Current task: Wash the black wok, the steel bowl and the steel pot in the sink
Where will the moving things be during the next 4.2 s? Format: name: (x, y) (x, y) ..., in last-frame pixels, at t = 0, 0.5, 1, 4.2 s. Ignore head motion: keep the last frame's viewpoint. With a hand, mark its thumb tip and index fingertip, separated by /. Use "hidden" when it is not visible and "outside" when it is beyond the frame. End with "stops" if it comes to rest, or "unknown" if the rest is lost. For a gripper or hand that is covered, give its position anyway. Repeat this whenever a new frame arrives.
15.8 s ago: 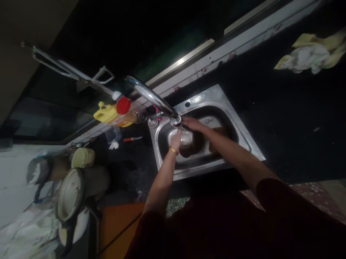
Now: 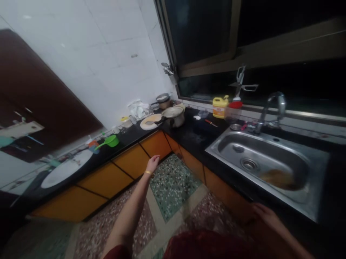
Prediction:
steel pressure cooker pot: (176, 119) (176, 119) (172, 121) (267, 153)
pressure cooker lid with black handle: (173, 112) (173, 112) (170, 109) (192, 118)
left hand: (159, 156)/(161, 155) (161, 123)/(158, 120) (161, 118)/(162, 120) unknown
right hand: (252, 204)/(249, 205) (184, 138)/(183, 139) (172, 124)/(173, 125) (265, 170)/(270, 169)

